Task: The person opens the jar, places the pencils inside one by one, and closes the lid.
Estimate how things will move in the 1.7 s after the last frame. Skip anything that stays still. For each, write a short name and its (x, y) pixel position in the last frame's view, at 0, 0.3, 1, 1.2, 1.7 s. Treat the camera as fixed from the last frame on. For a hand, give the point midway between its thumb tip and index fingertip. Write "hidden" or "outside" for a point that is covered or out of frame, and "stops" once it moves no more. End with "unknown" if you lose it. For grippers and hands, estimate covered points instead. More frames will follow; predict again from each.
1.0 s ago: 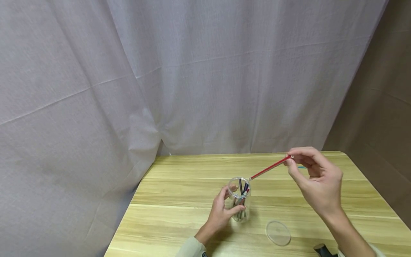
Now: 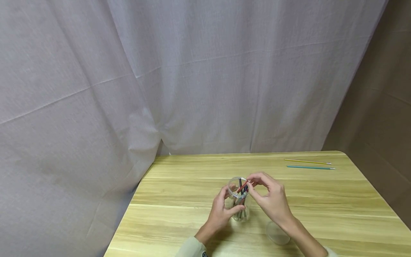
right hand: (254, 182) (251, 187) (258, 185) (268, 173) (297, 155)

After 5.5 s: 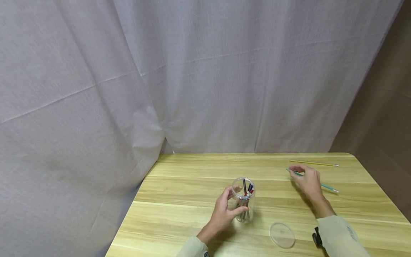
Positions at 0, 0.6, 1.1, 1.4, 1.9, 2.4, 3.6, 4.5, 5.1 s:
teal pencil: (313, 181) (293, 164) (274, 151) (272, 165) (257, 166) (246, 183) (245, 194) stops
right hand: (295, 168) (288, 156) (282, 150) (281, 147) (274, 152) (259, 173) (256, 191) (259, 189) (255, 190)

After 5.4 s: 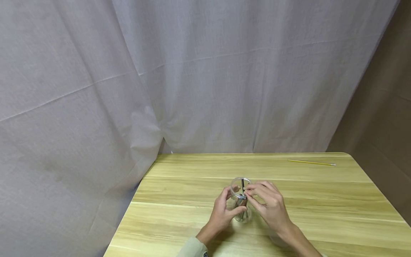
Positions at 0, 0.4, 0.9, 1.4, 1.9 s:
right hand: (252, 193) (255, 192) (264, 190) (287, 167) (304, 148)

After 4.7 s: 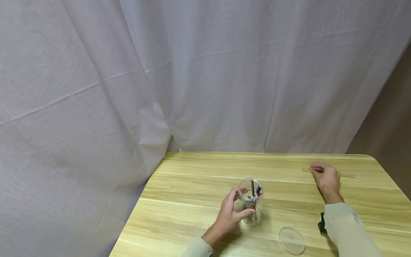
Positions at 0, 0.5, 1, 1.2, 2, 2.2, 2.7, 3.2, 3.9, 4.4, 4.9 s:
yellow pencil: (332, 173) (331, 178) (331, 180) (332, 180) (328, 184) (328, 185) (329, 195) (301, 190) (281, 188) (275, 177) (255, 188)
right hand: (316, 167) (312, 170) (307, 174) (310, 174) (323, 189) (319, 189) (312, 190) (300, 186) (295, 177) (294, 169) (273, 180)

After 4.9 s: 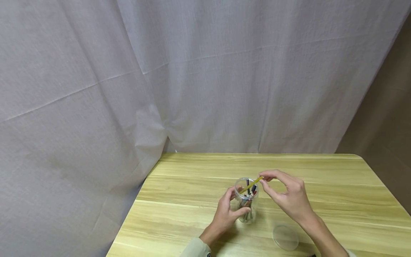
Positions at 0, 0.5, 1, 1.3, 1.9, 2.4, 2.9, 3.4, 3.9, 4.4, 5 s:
yellow pencil: (250, 186) (249, 193) (250, 194) (247, 196) hidden hidden hidden hidden hidden hidden hidden
clear round jar lid: (286, 238) (286, 238) (286, 238) (286, 238) (286, 238) (286, 238) (286, 238) (286, 238) (285, 237) (285, 237) (289, 207)
right hand: (267, 177) (260, 188) (260, 190) (259, 192) (260, 192) (261, 195) (268, 198) (282, 211) (284, 235) (287, 240) (291, 206)

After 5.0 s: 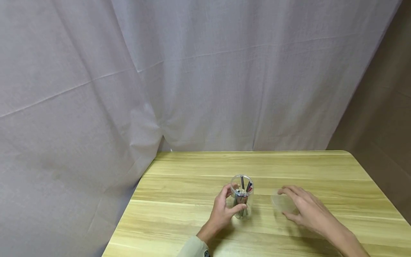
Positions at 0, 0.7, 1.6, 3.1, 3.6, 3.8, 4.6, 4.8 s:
clear round jar lid: (284, 202) (244, 183) stops
right hand: (285, 201) (249, 184) stops

